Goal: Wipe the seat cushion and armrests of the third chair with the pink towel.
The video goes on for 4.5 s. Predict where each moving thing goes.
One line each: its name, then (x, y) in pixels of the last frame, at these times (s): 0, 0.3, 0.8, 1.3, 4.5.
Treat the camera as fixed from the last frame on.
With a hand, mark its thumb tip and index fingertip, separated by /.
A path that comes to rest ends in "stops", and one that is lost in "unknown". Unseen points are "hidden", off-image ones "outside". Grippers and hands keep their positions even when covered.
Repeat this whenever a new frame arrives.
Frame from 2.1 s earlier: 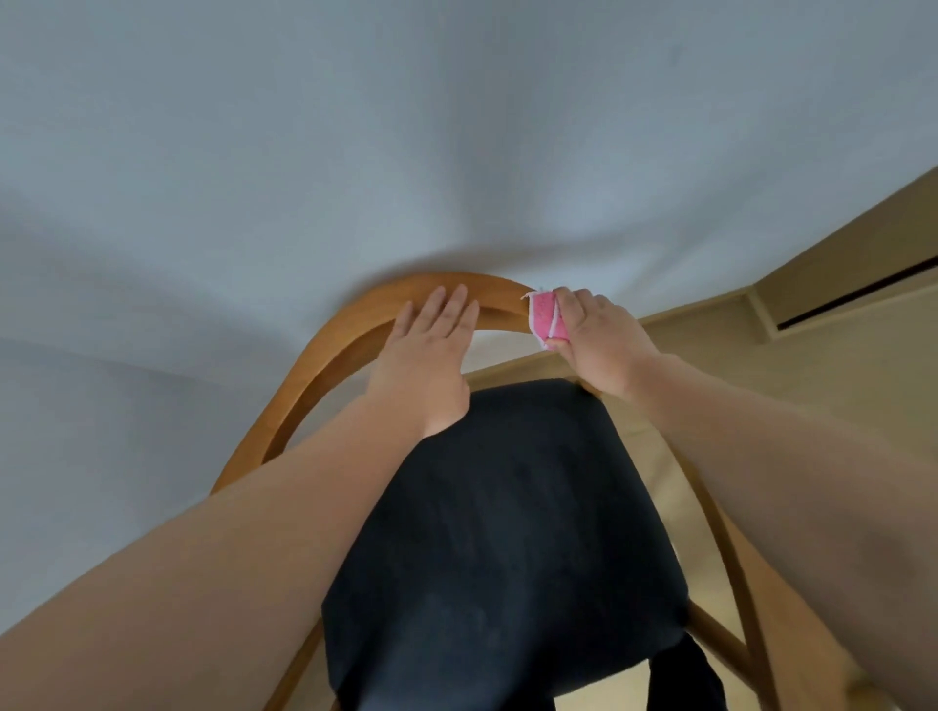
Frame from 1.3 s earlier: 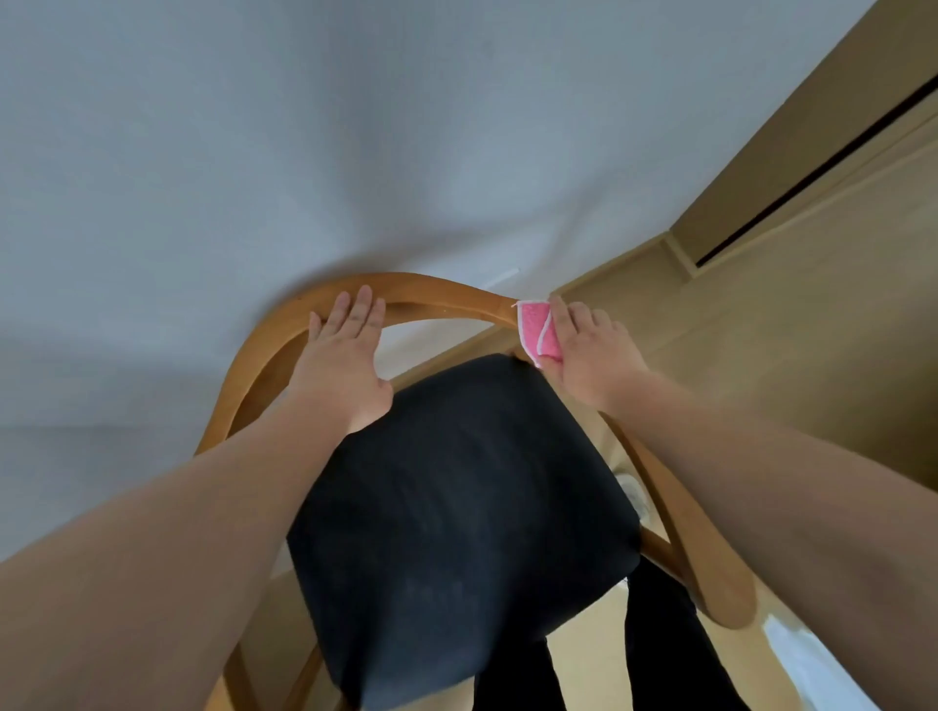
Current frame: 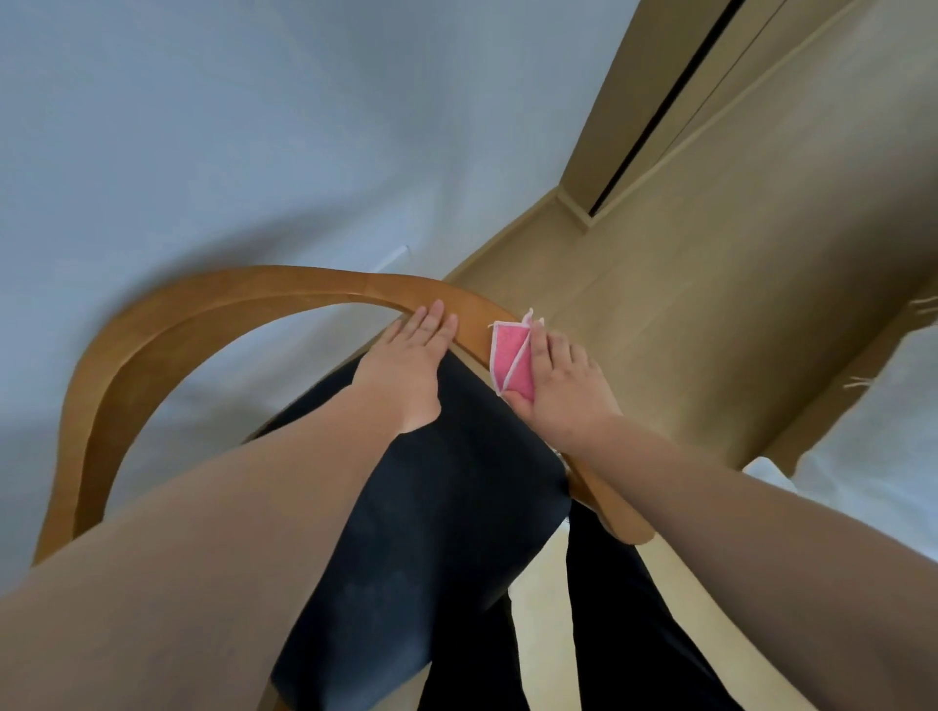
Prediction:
pink towel: (514, 358) (542, 385) (604, 466) (626, 508) (178, 360)
left hand: (421, 381)/(454, 301) (418, 379)/(453, 302) (423, 390)/(450, 313) (324, 528)/(328, 461) outside/(35, 686)
right hand: (503, 385)/(540, 317) (531, 412)/(572, 347) (587, 498)/(636, 439) (624, 547)/(665, 499) (122, 389)/(173, 341)

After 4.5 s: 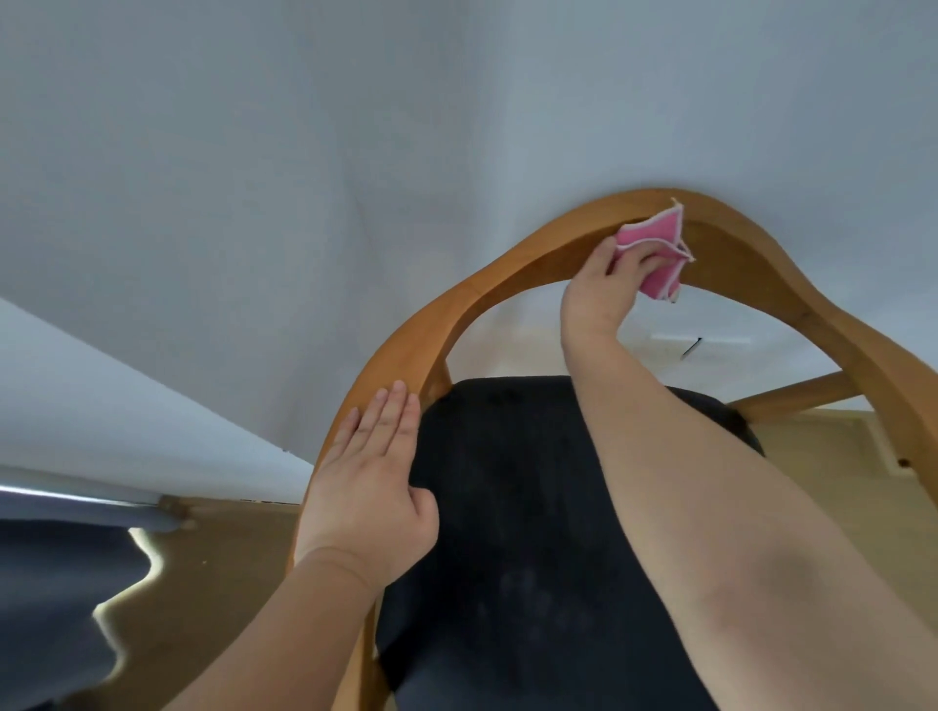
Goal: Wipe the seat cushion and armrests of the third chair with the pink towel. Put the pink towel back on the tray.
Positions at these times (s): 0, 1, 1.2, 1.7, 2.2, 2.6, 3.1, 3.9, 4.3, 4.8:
pink towel: (657, 252) (483, 554) hidden hidden hidden hidden hidden hidden hidden hidden
left hand: (423, 464)/(410, 377) (325, 619)/(328, 509) unknown
right hand: (610, 239)/(654, 240) (491, 496)/(470, 523) unknown

